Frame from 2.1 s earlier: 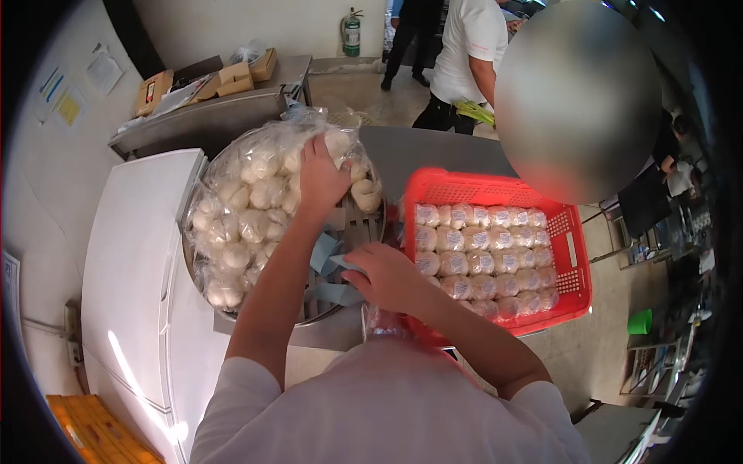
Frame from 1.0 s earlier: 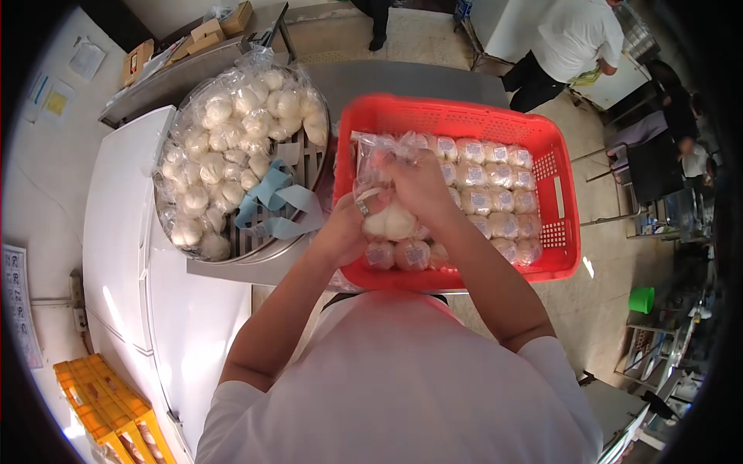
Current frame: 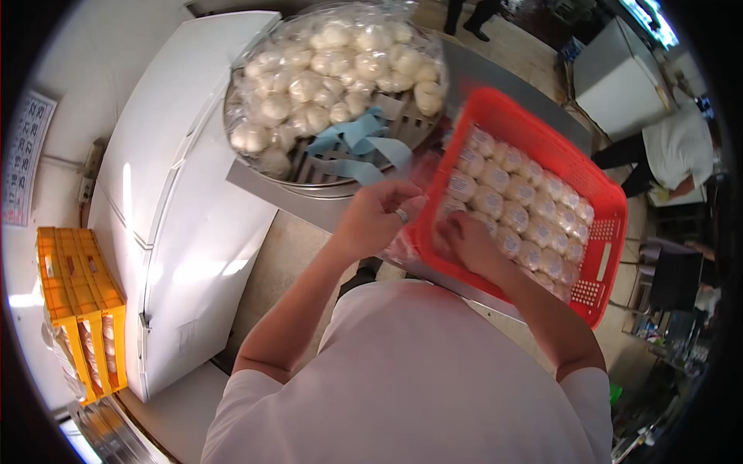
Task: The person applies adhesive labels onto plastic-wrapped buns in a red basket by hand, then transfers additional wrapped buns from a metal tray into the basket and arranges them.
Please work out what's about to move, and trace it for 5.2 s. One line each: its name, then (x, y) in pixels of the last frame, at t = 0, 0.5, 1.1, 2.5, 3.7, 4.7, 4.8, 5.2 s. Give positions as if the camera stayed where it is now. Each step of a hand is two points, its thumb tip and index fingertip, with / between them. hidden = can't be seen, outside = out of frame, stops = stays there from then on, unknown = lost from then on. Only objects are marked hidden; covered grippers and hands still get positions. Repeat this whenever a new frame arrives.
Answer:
plastic-wrapped white bun: (445, 240) (461, 245) hidden hidden hidden (499, 241) stops
plastic-wrapped white bun: (247, 138) (252, 139) (395, 232) (459, 221) hidden hidden hidden hidden
plastic-wrapped white bun: hidden hidden hidden hidden (510, 272) (543, 328) (550, 334) (535, 320)
left hand: (416, 204)/(417, 195) (229, 138)/(225, 130) (369, 154)/(382, 160) (448, 236)/(447, 228) (504, 312)/(536, 257) (545, 339)/(554, 319) (550, 336)/(554, 321) (548, 312)/(544, 311)
right hand: (441, 223)/(448, 232) (442, 221)/(448, 223) (388, 200)/(382, 194) (442, 198)/(449, 191) (515, 270)/(522, 252) (526, 340)/(564, 323) (540, 354)/(577, 341) outside

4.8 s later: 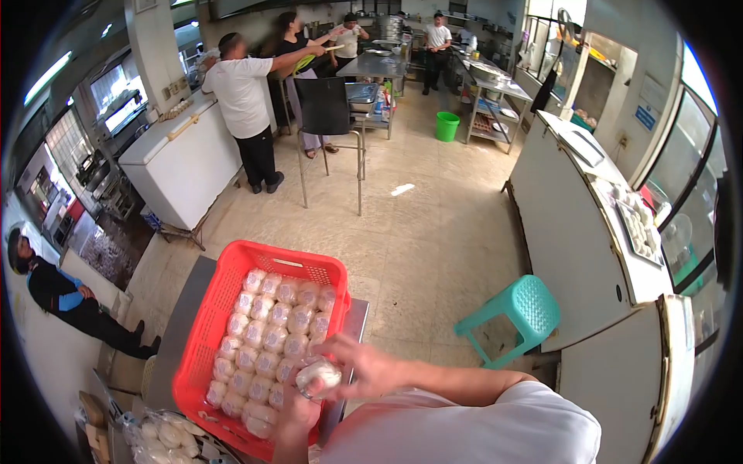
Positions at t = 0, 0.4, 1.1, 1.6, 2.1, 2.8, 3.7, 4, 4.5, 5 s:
plastic-wrapped white bun: (317, 377) (317, 378) (313, 378) (314, 375) (314, 376) (296, 401) (242, 417) stops
left hand: (317, 380)/(316, 359) (303, 377)/(313, 365) (306, 378)/(313, 361) (307, 376)/(314, 358) (304, 377)/(311, 360) (281, 394)/(283, 385) (282, 421)/(270, 421) (268, 439)/(264, 437) outside outside
right hand: (334, 386)/(319, 345) (554, 244)/(564, 247) (603, 232)/(608, 238) (594, 243)/(593, 243) (581, 253)/(590, 261) (308, 417)/(269, 394) (230, 418)/(231, 404) (236, 424)/(230, 412) (251, 434)/(228, 420) (224, 438)/(208, 417)

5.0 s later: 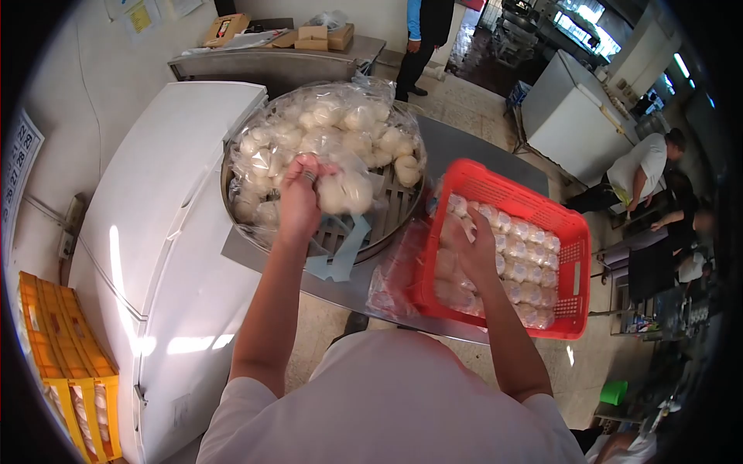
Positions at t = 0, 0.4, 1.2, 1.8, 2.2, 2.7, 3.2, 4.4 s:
plastic-wrapped white bun: (345, 191) (455, 265) (502, 278) (455, 209) (451, 210) hidden hidden (457, 214)
plastic-wrapped white bun: hidden hidden hidden hidden hidden (253, 169) (372, 228) (468, 199)
left hand: (314, 162)/(318, 165) (444, 239)/(451, 224) (497, 265)/(497, 266) (472, 278)/(468, 249) (474, 273)/(476, 254) (270, 164)/(255, 150) (363, 198)/(364, 198) (470, 254)/(467, 219)
right hand: (450, 228)/(465, 207) (448, 216)/(450, 222) (497, 278)/(504, 251) (454, 200)/(454, 197) (439, 214)/(444, 195) (435, 227)/(443, 203) (401, 233)/(411, 197) (482, 189)/(477, 193)

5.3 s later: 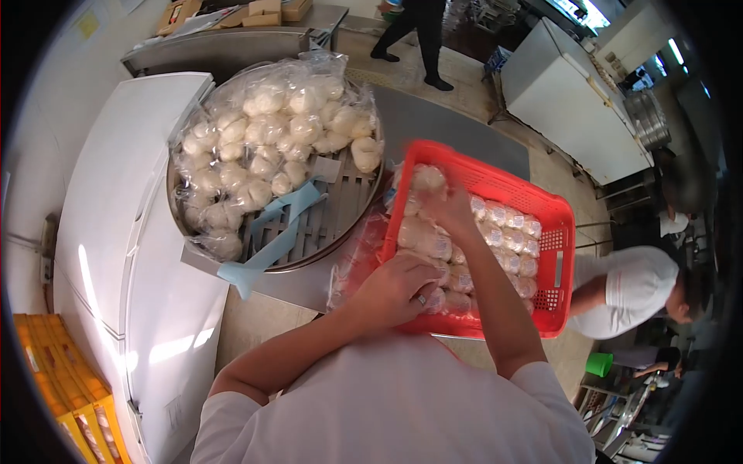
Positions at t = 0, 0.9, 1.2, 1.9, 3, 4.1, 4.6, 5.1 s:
plastic-wrapped white bun: hidden hidden hidden hidden (353, 135) (493, 297) (526, 306) (526, 299)
left hand: (423, 292)/(435, 278) (369, 245)/(372, 238) (296, 174)/(298, 169) (366, 140)/(370, 109) (355, 110)/(362, 108) (475, 301)/(477, 271) (543, 302)/(535, 295) (533, 315)/(534, 302)
right hand: (421, 194)/(439, 178) (422, 198)/(436, 182) (429, 246)/(450, 226) (446, 297)/(465, 281) (442, 297)/(459, 280) (528, 318)/(519, 315) (520, 332)/(531, 304) (518, 317)/(538, 292)

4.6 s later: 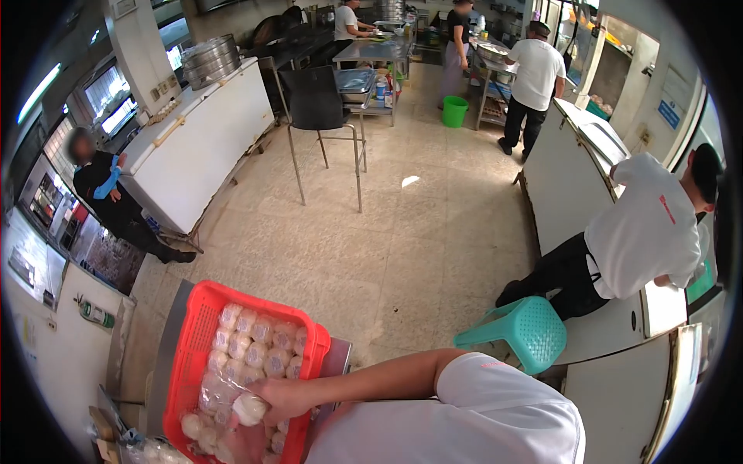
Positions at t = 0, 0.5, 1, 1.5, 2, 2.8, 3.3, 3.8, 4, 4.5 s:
plastic-wrapped white bun: (248, 408) (256, 398) (269, 377) (268, 371) (269, 401) (304, 390) (279, 382) (323, 402) (324, 397) (323, 404)
left hand: (232, 409)/(244, 390) (244, 421)/(244, 402) (250, 421)/(245, 405) (236, 421)/(232, 403) (257, 422)/(242, 407) (252, 448)/(222, 433) (216, 441)/(228, 432) outside outside outside
right hand: (269, 424)/(249, 400) (256, 422)/(239, 390) (244, 388)/(247, 383) (239, 392)/(251, 391) (229, 429)/(227, 417) (206, 422)/(217, 434) (222, 452)/(198, 434) (257, 453)/(269, 444) (258, 454)/(268, 445) outside/(253, 450)

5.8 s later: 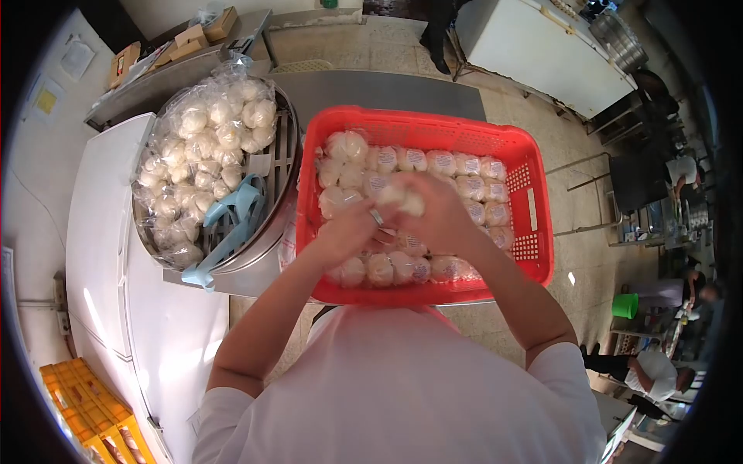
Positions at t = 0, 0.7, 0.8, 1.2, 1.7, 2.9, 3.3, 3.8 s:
plastic-wrapped white bun: (402, 200) (389, 239) (381, 247) (382, 242) (383, 235) (381, 217) stops
left hand: (384, 213)/(397, 215) (367, 258)/(384, 234) (373, 258)/(389, 230) (376, 265)/(394, 237) (371, 252)/(392, 229) (373, 234)/(393, 211) stops
right hand: (394, 216)/(400, 179) (394, 248)/(400, 230) (386, 254)/(391, 247) (374, 277)/(397, 249) (358, 345)/(390, 324) (372, 410)/(392, 402) stops

